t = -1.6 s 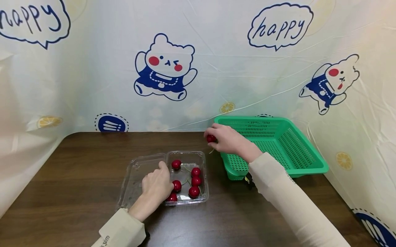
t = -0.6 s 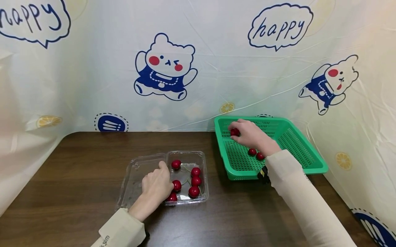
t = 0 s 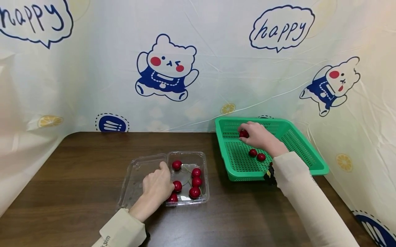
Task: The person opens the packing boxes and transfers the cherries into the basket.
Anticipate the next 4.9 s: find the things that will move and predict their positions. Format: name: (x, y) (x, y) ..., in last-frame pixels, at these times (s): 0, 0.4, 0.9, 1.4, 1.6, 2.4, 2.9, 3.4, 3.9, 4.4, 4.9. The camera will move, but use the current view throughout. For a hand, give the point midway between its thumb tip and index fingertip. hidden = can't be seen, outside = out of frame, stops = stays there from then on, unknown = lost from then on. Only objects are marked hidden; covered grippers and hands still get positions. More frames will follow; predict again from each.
red cherry: (244, 134) (248, 136) (253, 143) (255, 149) (255, 150) (254, 153) (254, 153) (254, 155) stops
right hand: (233, 136) (238, 138) (244, 145) (247, 153) (247, 154) (247, 156) (247, 156) (248, 154) (248, 151) (246, 147) (242, 141)

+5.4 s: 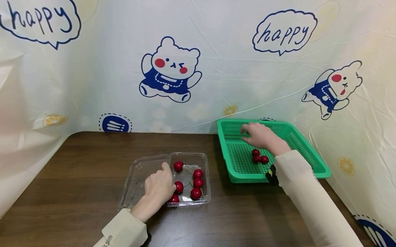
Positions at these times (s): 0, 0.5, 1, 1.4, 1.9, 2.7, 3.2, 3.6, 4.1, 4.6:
right hand: (236, 137) (225, 135) (206, 142) (193, 154) (182, 168) (175, 186) stops

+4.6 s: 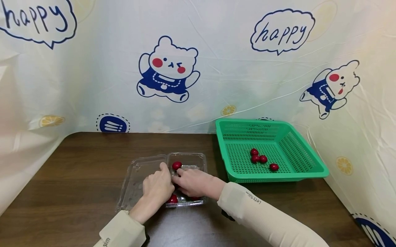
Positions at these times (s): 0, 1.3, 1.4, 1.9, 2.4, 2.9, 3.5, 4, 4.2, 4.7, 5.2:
red cherry: (177, 186) (186, 169) (188, 166) (201, 146) (212, 139) (223, 132) (237, 131) (246, 132) (250, 134) (258, 137) (264, 142)
right hand: (172, 186) (179, 171) (180, 168) (192, 150) (202, 142) (213, 135) (227, 133) (236, 135) (240, 137) (248, 140) (255, 144)

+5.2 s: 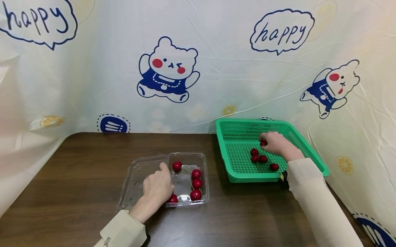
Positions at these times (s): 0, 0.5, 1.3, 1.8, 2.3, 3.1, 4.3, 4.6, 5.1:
red cherry: (264, 142) (267, 148) (263, 153) (262, 155) stops
right hand: (255, 144) (258, 152) (255, 159) (255, 160) (255, 160) (253, 152) (232, 141) (226, 140) (213, 140)

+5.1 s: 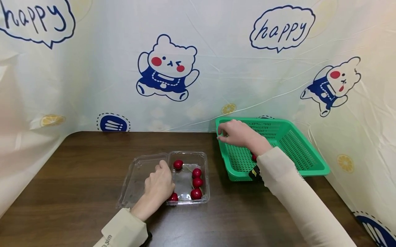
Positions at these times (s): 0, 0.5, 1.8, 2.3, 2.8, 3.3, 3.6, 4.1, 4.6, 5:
right hand: (213, 139) (198, 147) (177, 162) (174, 167) stops

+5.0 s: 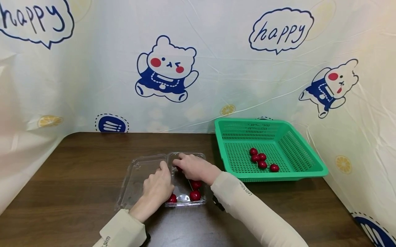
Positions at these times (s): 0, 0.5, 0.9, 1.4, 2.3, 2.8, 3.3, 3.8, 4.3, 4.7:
red cherry: (179, 167) (180, 164) (184, 157) (202, 142) (216, 136) (224, 132) (235, 131) (240, 132) (246, 135) (250, 137)
right hand: (173, 171) (172, 169) (177, 161) (193, 145) (208, 139) (215, 134) (226, 133) (231, 134) (237, 137) (241, 140)

